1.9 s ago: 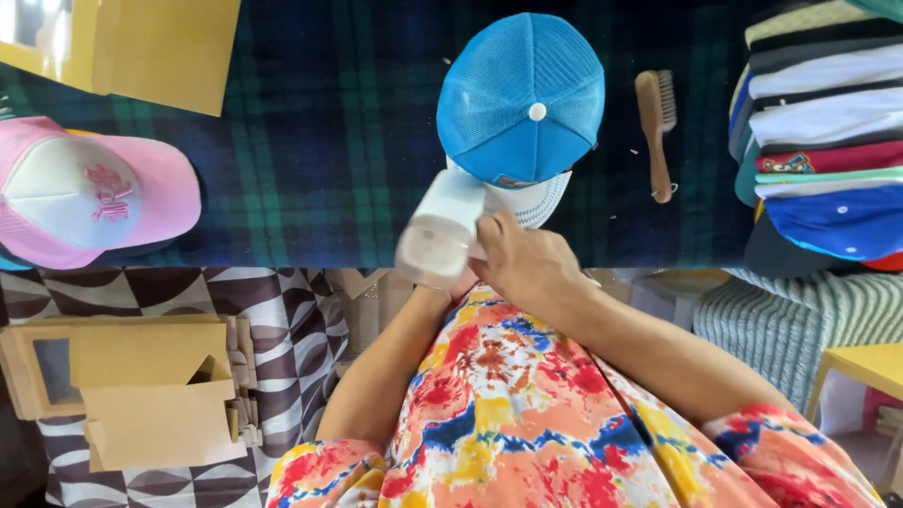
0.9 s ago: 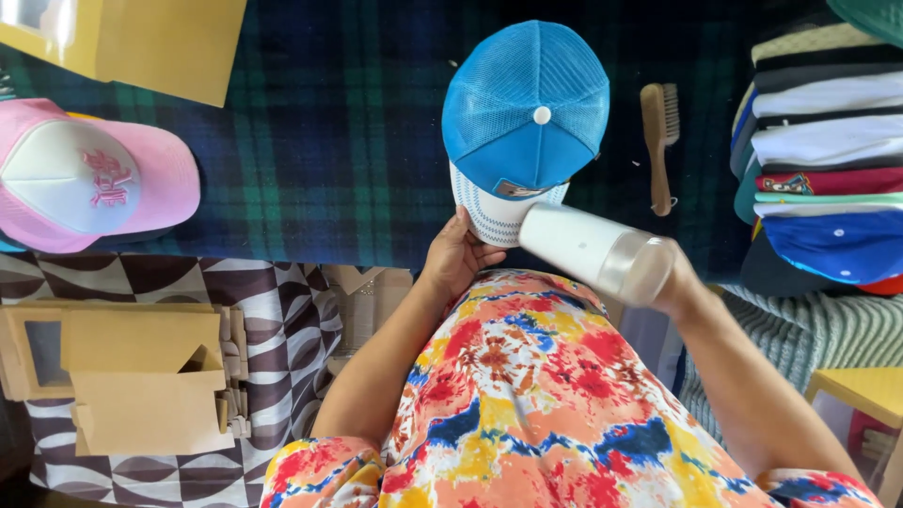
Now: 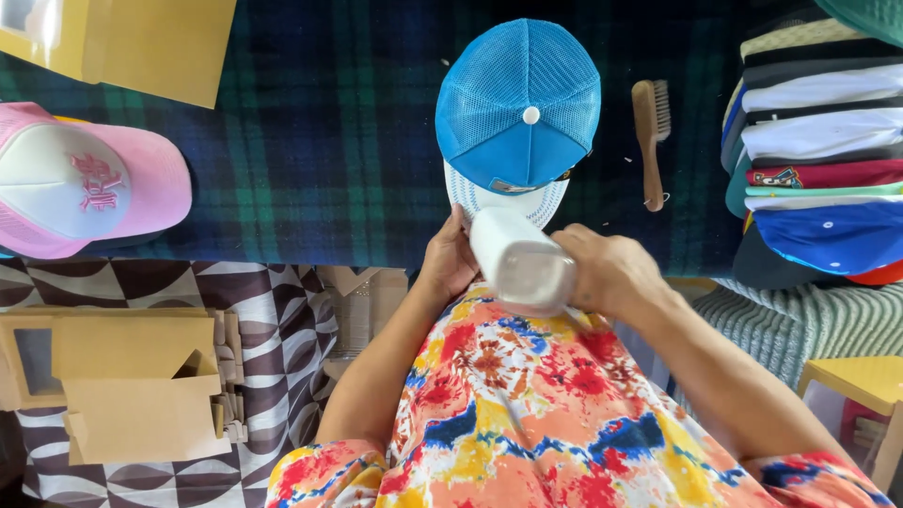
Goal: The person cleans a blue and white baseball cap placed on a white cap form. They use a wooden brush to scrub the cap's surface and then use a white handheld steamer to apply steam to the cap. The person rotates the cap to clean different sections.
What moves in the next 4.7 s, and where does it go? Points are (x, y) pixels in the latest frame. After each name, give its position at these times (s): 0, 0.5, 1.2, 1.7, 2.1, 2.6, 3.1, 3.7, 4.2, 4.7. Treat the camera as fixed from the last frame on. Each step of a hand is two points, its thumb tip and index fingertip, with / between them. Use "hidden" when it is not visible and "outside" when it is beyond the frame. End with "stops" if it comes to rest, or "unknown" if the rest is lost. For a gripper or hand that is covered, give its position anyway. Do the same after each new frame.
white handheld steamer: (519, 260) (629, 210) (438, 222) (676, 221) (637, 55) (668, 94) (544, 158) (324, 130) (329, 117) (329, 124)
wooden brush: (650, 138) (650, 138) (650, 138) (650, 138) (650, 138) (650, 138) (650, 138) (652, 130) (664, 108) (543, 8)
left hand: (456, 202)/(476, 200) (453, 203)/(474, 207) (462, 204)/(480, 203) (434, 198)/(437, 194) (548, 125)/(512, 67) (538, 115)/(494, 56) (595, 239)/(562, 171) (323, 182)/(302, 162) (375, 158)/(335, 136) (531, 181)/(515, 127)
right hand: (553, 290)/(557, 257) (619, 258)/(625, 224) (469, 252)/(484, 223) (672, 279)/(663, 268) (625, 113)/(673, 80) (668, 119)/(667, 123) (556, 228)/(581, 195) (632, 168)/(659, 155) (667, 162)/(686, 132) (586, 37)/(581, 8)

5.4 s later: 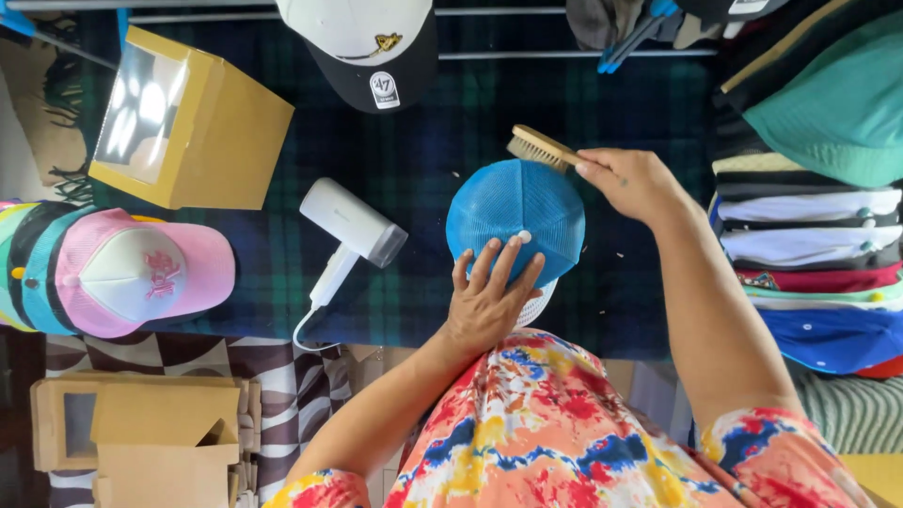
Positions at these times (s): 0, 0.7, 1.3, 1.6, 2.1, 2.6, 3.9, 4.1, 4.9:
wooden brush: (550, 150) (587, 169) (605, 235) (598, 253) (595, 249) (592, 200) (526, 229) (515, 157) (534, 214)
left hand: (540, 287)/(544, 258) (543, 292)/(540, 259) (454, 281)/(437, 263) (464, 297)/(468, 295) (464, 298)/(470, 299) (465, 298)/(471, 298) (517, 251)/(503, 220) (505, 173)/(486, 177) (516, 239)/(503, 211)
right hand: (581, 164)/(580, 154) (607, 200)/(613, 183) (612, 265)/(605, 258) (606, 284)/(600, 277) (599, 278)/(596, 269) (613, 228)/(601, 223) (529, 280)/(527, 262) stops

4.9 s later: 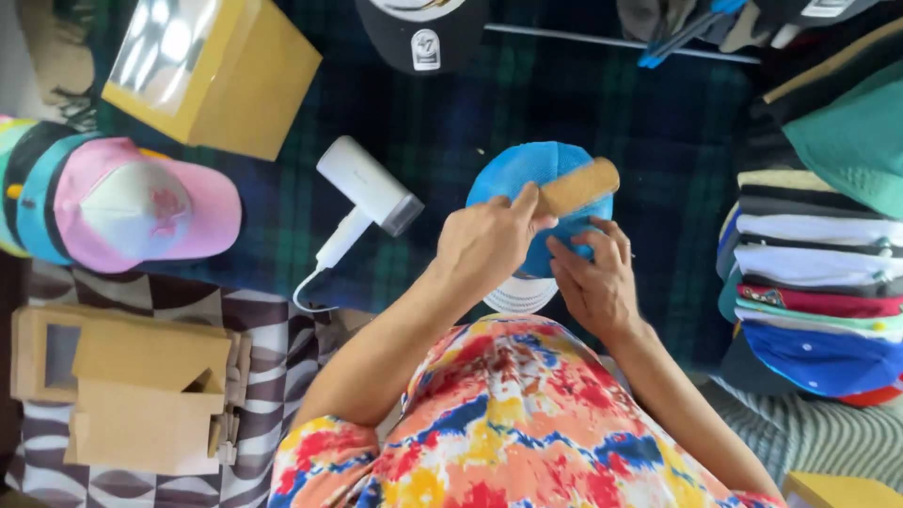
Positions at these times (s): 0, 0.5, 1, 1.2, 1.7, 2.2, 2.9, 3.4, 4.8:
blue and white baseball cap: (536, 220) (536, 220) (536, 220) (536, 220) (536, 220) (536, 220) (536, 220) (536, 219) (555, 220)
wooden brush: (570, 193) (503, 212) (482, 212) (551, 229) (583, 240) (482, 259) (597, 232) (611, 289) (654, 248)
left hand: (544, 218)/(533, 189) (489, 255)/(473, 214) (471, 250)/(456, 212) (516, 258)/(527, 221) (537, 270)/(544, 239) (481, 289)/(477, 280) (491, 284)/(464, 254) (477, 273)/(479, 275) (490, 201)/(487, 179)
right hand: (552, 264)/(549, 241) (549, 260)/(546, 240) (554, 254)/(560, 236) (555, 250)/(566, 240) (601, 225)/(610, 211) (601, 218)/(610, 206) (599, 284)/(604, 286) (630, 315)/(642, 315) (628, 186)/(581, 183)

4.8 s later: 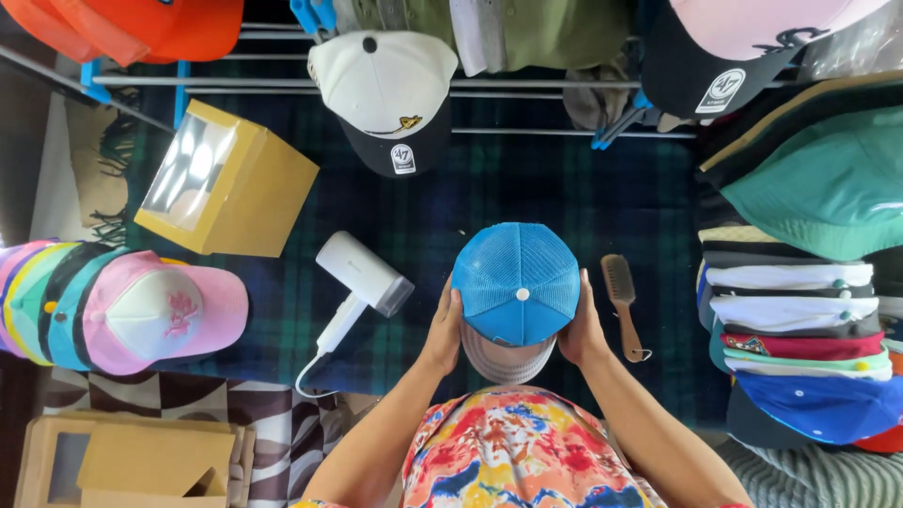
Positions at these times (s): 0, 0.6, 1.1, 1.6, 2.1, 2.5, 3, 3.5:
blue and white baseball cap: (515, 296) (518, 188) (524, 190) (525, 306) (526, 354) (523, 359) (520, 355) (523, 372)
left hand: (461, 283)/(462, 262) (470, 171)/(463, 171) (479, 180)/(466, 160) (468, 291)/(463, 257) (480, 364)/(478, 325) (474, 339)/(466, 334) (464, 315)/(464, 307) (531, 348)/(521, 348)
right hand: (583, 258)/(548, 257) (589, 151)/(556, 155) (588, 144)/(582, 136) (589, 273)/(582, 240) (576, 357)/(560, 310) (600, 325)/(578, 304) (583, 303)/(538, 313) (570, 320)/(546, 290)

